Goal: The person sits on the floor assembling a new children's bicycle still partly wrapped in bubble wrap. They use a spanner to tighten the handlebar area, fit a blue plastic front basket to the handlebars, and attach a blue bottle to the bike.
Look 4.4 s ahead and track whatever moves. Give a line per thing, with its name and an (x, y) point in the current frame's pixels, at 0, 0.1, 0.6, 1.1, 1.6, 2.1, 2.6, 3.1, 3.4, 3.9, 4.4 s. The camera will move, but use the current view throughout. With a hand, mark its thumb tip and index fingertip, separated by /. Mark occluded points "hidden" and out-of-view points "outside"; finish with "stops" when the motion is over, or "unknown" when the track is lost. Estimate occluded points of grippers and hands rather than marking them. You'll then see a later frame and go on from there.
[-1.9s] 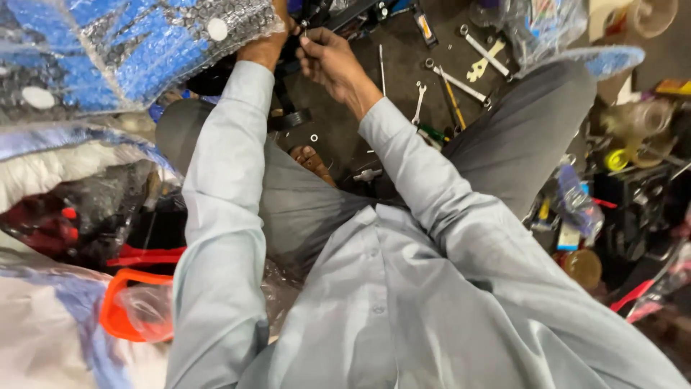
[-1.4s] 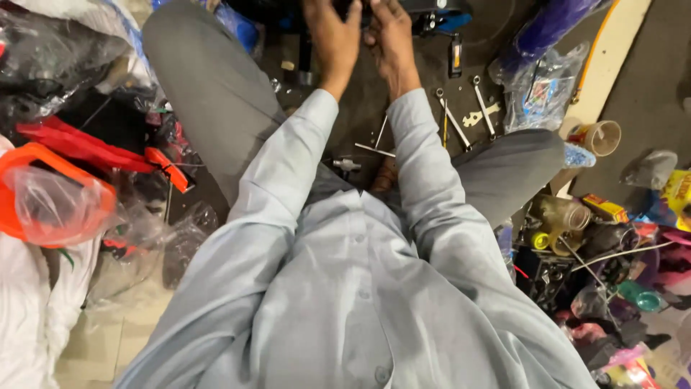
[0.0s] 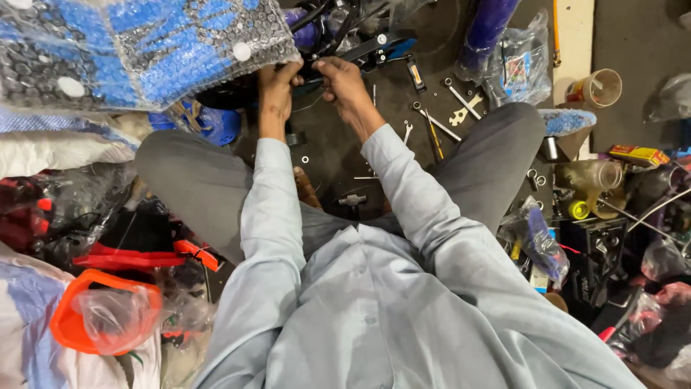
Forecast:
children's bicycle partly in bubble wrap: (318, 43) (318, 46) (318, 51) (324, 52) (330, 54) (277, 58) (262, 69) (307, 83) (307, 83) (310, 78) (314, 78)
small open-ended spanner: (407, 133) (407, 133) (407, 133) (407, 133) (407, 133) (407, 133) (382, 121) (348, 104) (320, 91) (306, 102) (294, 112)
left hand: (297, 61)/(288, 49) (299, 64)/(290, 52) (309, 62)/(301, 52) (310, 60)/(303, 54) (311, 62)/(304, 62) (305, 60)/(277, 40) (296, 64)/(259, 46) (291, 87)/(280, 82) (294, 88)/(284, 81) (295, 85)/(278, 73) (293, 87)/(290, 81)
right hand: (320, 64)/(314, 66) (320, 63)/(314, 65) (321, 64)/(316, 66) (323, 66)/(318, 66) (323, 67)/(329, 65) (315, 59)/(316, 45) (390, 131)/(391, 125) (381, 169)/(384, 170) (337, 95)/(338, 88) (315, 68)/(326, 52) (298, 124)/(303, 118)

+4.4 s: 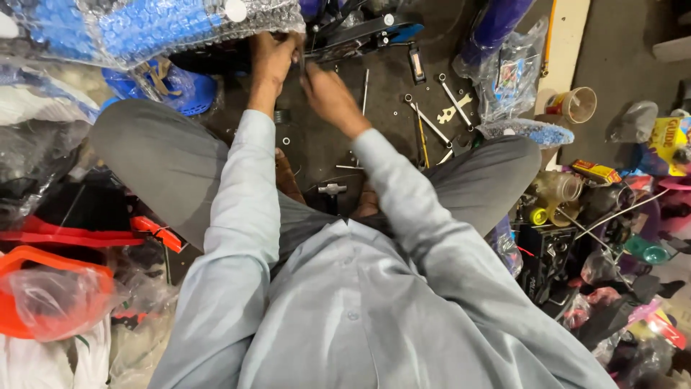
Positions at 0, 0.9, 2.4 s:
children's bicycle partly in bubble wrap: (324, 27) (331, 22) (335, 11)
small open-ended spanner: (302, 63) (316, 47) (345, 36)
right hand: (305, 78)/(310, 72) (304, 70)/(309, 69) (359, 36)/(360, 24)

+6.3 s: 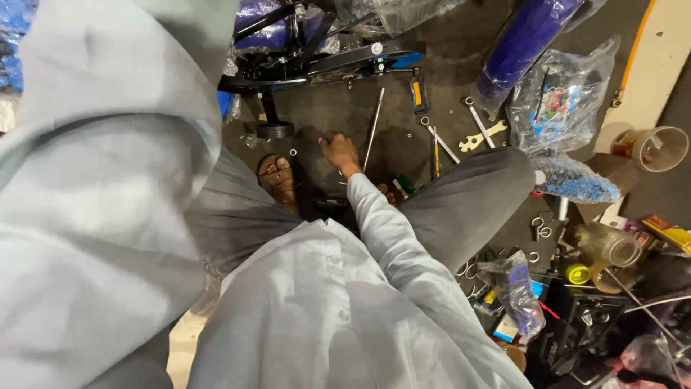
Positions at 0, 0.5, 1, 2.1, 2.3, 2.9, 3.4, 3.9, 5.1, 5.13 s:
children's bicycle partly in bubble wrap: hidden hidden (372, 52) (381, 75) (407, 71) (418, 70) (422, 73) (424, 69) (423, 60) (423, 60)
small open-ended spanner: hidden (360, 133) (414, 185) stops
green-handled cutting pliers: hidden hidden (505, 216) (571, 142) (530, 77) (378, 75) (376, 71) (371, 66) (359, 131) (359, 130)
right hand: (319, 140)/(324, 138) (354, 139)/(363, 133) (540, 232)/(541, 233) (562, 188)/(561, 187) (523, 131)/(527, 124) (398, 129)/(406, 113) (399, 124)/(414, 112) (395, 117)/(411, 110) (387, 175)/(398, 166) (387, 176)/(398, 166)

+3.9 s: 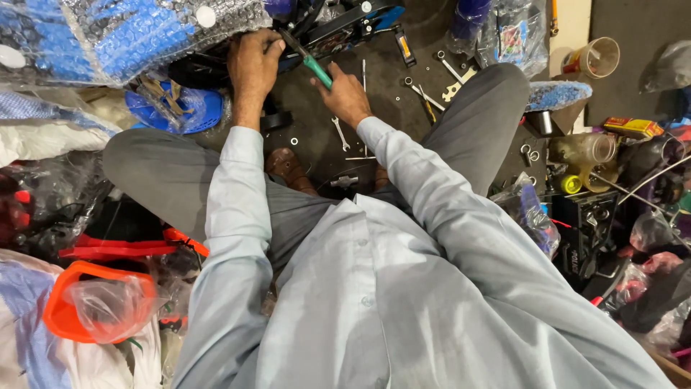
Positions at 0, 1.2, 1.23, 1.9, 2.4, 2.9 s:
children's bicycle partly in bubble wrap: (315, 22) (312, 14) (313, 14) (319, 40) (274, 6) (274, 6)
green-handled cutting pliers: (309, 62) (320, 128) (321, 127) (322, 145) (321, 129) (321, 129)
bubble-wrapped blue saddle: (556, 95) (556, 95) (556, 95) (556, 95) (556, 95) (532, 64)
left hand: (282, 41)/(277, 35) (293, 32)/(278, 25) (291, 30)/(278, 25) (277, 53)/(272, 57) (247, 104)/(242, 101) (275, 107)/(268, 96)
right hand: (312, 79)/(328, 70) (335, 145)/(345, 136) (335, 146)/(346, 136) (339, 163)/(346, 155) (416, 62)/(423, 51) (540, 43)/(561, 59)

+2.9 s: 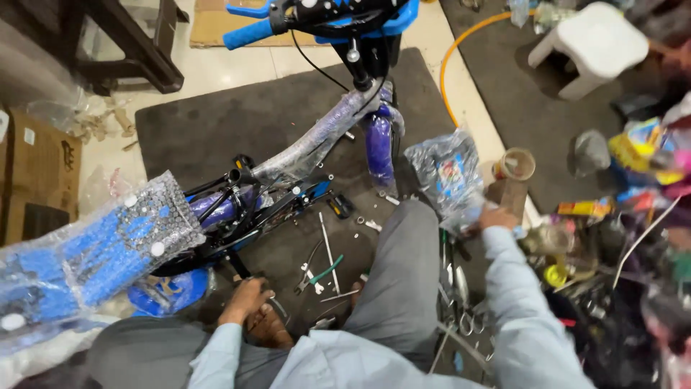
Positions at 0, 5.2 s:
children's bicycle partly in bubble wrap: (270, 184) (213, 187)
left hand: (268, 292)/(263, 281) (150, 216)/(136, 211)

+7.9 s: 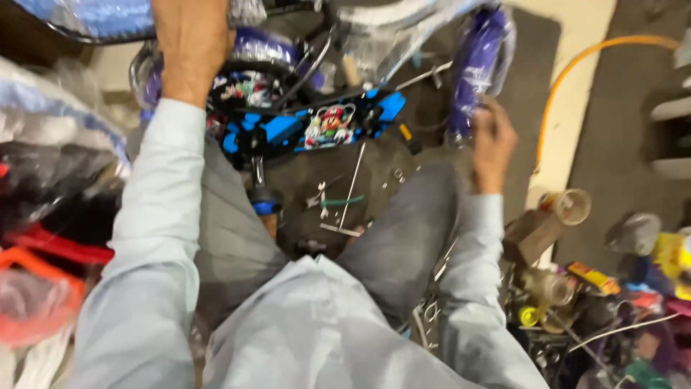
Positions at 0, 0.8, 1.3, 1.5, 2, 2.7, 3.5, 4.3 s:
children's bicycle partly in bubble wrap: hidden (296, 79) (294, 79) (303, 83) (277, 88) (282, 82) (279, 83) (273, 85)
long silver ring spanner: hidden hidden hidden (307, 9) (303, 38) (315, 6) (307, 12) (294, 26)
right hand: (475, 114)/(478, 100) outside unknown

